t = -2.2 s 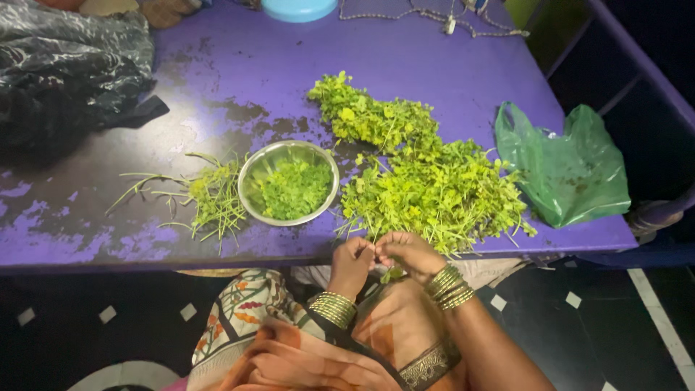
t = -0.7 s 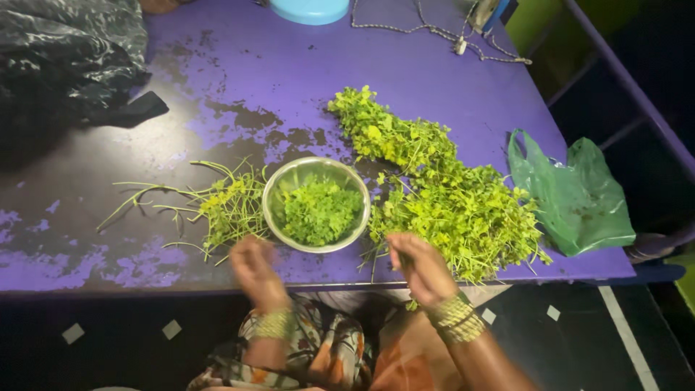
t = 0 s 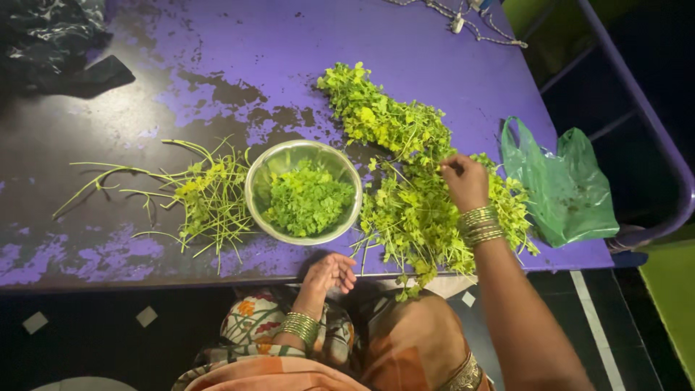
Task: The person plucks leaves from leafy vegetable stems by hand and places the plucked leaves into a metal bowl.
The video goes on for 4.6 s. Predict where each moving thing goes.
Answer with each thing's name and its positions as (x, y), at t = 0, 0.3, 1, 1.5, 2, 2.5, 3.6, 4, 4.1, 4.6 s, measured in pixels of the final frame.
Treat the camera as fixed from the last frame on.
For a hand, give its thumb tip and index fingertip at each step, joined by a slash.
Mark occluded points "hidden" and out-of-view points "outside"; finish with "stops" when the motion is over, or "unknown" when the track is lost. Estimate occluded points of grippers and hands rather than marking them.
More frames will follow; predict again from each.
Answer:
long-stemmed coriander sprig: hidden hidden hidden (503, 266) (510, 276) (489, 252) (434, 266) (432, 268) (434, 267) (443, 263)
left hand: (330, 256)/(352, 264) (332, 258)/(355, 268) (326, 256)/(356, 270) (336, 259)/(354, 269) (483, 234)/(481, 214) (478, 229)/(480, 228) (427, 237)/(424, 241) (421, 240)/(417, 242) (421, 240)/(419, 240) (432, 236)/(430, 239)
right hand: (444, 166)/(442, 163) (415, 180)/(415, 178) (445, 166)/(445, 173) (505, 243)/(497, 242) (512, 252)/(499, 253) (520, 233)/(491, 238) (474, 264)/(469, 259) (465, 272)/(460, 268) (464, 272)/(459, 268) (473, 264)/(471, 251)

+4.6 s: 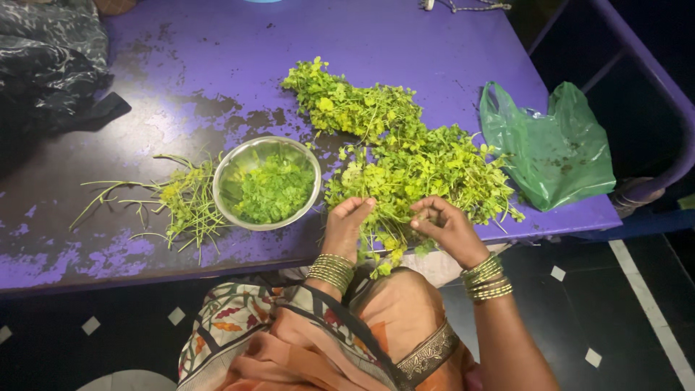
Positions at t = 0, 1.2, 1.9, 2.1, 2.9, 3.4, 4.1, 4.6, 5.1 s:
long-stemmed coriander sprig: (387, 226) (378, 227) (367, 224) (365, 223) (372, 224) (375, 222) (386, 225) stops
left hand: (373, 202)/(373, 205) (368, 201)/(372, 205) (367, 203)/(370, 206) (357, 201)/(359, 204) (363, 205)/(366, 209) (365, 206)/(367, 209) (382, 212)/(382, 217) (385, 215)/(389, 218) (383, 215)/(388, 219)
right hand: (415, 223)/(414, 211) (400, 223)/(392, 218) (400, 222)/(396, 228) (396, 234)/(392, 237) (400, 231)/(394, 234) (415, 220)/(405, 207) (408, 211)/(398, 221) (404, 222)/(393, 223) (401, 223)/(392, 222)

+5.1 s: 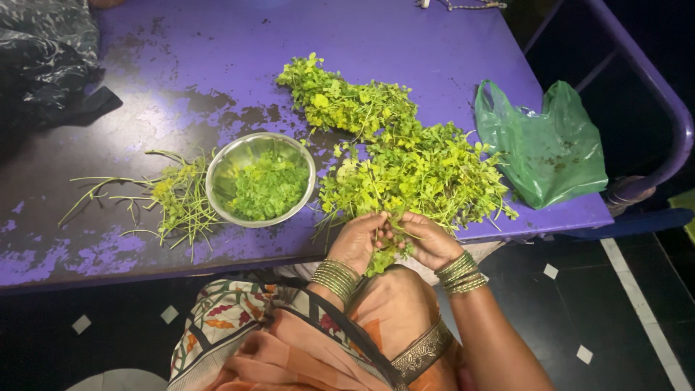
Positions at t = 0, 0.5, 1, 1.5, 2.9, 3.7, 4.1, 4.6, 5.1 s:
long-stemmed coriander sprig: (387, 226) (373, 227) (371, 230) (377, 230) (171, 199) (294, 218) (367, 245) (349, 231) (319, 216)
left hand: (382, 215)/(387, 219) (363, 202)/(366, 203) (371, 200)/(375, 200) (370, 218)/(378, 217) (196, 231)/(213, 235) (295, 234)/(313, 242) (360, 230)/(371, 239) (351, 231)/(360, 231) (321, 217)/(329, 222)
right hand: (400, 223)/(391, 222) (397, 228)/(388, 224) (374, 237)/(370, 238) (385, 226)/(380, 230) (372, 151)/(367, 158) (379, 212)/(362, 218) (384, 268)/(370, 264) (365, 283)/(367, 279) (387, 280)/(384, 283)

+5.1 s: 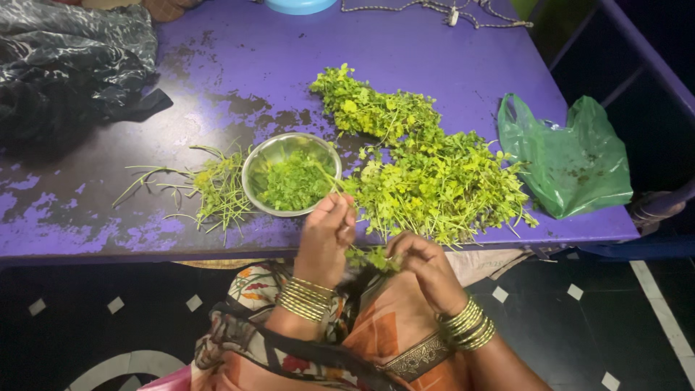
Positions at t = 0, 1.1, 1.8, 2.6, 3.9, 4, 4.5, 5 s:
long-stemmed coriander sprig: (341, 200) (300, 175) (221, 173) hidden hidden hidden hidden hidden
small handful of plucked coriander leaves: (378, 258) (388, 268) (405, 252) (308, 146) hidden hidden hidden hidden
tangled bunch of leafy coriander: (421, 187) (421, 187) (421, 187) (421, 187) (415, 183) (415, 180) (397, 132) (427, 185)
left hand: (343, 200)/(350, 205) (309, 189)/(316, 193) (232, 185)/(226, 179) (330, 239)/(347, 239) (309, 236)/(335, 240) stops
right hand: (400, 263)/(398, 266) (374, 273)/(374, 277) (395, 254)/(393, 260) (315, 142)/(316, 128) (372, 174)/(372, 170) (367, 175)/(367, 163) (400, 109)/(401, 101) (488, 191)/(488, 184)

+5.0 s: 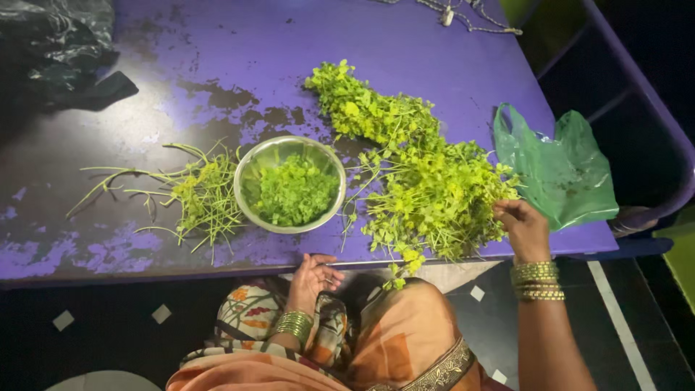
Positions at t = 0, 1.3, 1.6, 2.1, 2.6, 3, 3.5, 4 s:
tangled bunch of leafy coriander: (434, 201) (450, 195) stops
slender leafy coriander sprig: hidden hidden hidden (408, 207) (408, 207) (411, 212) (401, 205) (387, 196)
left hand: (304, 253)/(333, 259) (343, 241)/(353, 239) (393, 196)/(394, 195) (401, 199)/(399, 200) (396, 210)/(391, 210) (401, 216)/(398, 216) (373, 212)/(372, 214) (359, 210)/(359, 212)
right hand: (500, 212)/(499, 205) (497, 213)/(505, 198) (449, 233)/(441, 216) (456, 242)/(452, 225) (466, 224)/(465, 215) (435, 240)/(429, 216) (492, 217)/(494, 214) (521, 220)/(528, 217)

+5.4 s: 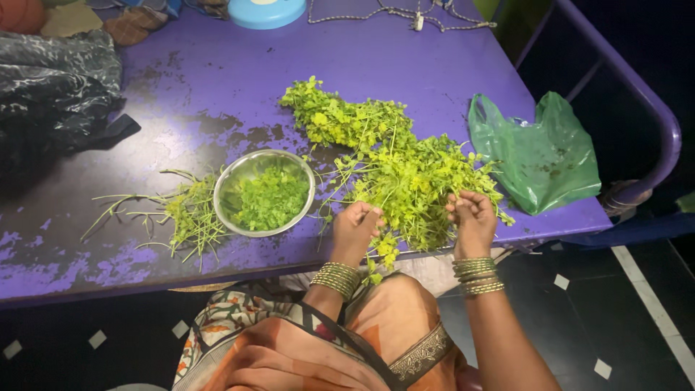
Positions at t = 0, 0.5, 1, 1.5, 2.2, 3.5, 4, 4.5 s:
slender leafy coriander sprig: (389, 214) (398, 214) (396, 229) (393, 234) (389, 238) (380, 246) (380, 244) (384, 249)
left hand: (379, 211)/(381, 215) (389, 225)/(389, 229) (375, 221)/(377, 219) (391, 238)/(384, 230) (382, 238)/(383, 238) (380, 240)/(379, 242) (378, 241)/(378, 245) (384, 251)/(382, 254)
right hand: (456, 200)/(460, 192) (431, 202)/(423, 201) (425, 201)/(423, 199) (414, 204)/(414, 203) (414, 204)/(412, 202) (385, 234)/(383, 238) (407, 218)/(400, 216) (422, 198)/(396, 211)

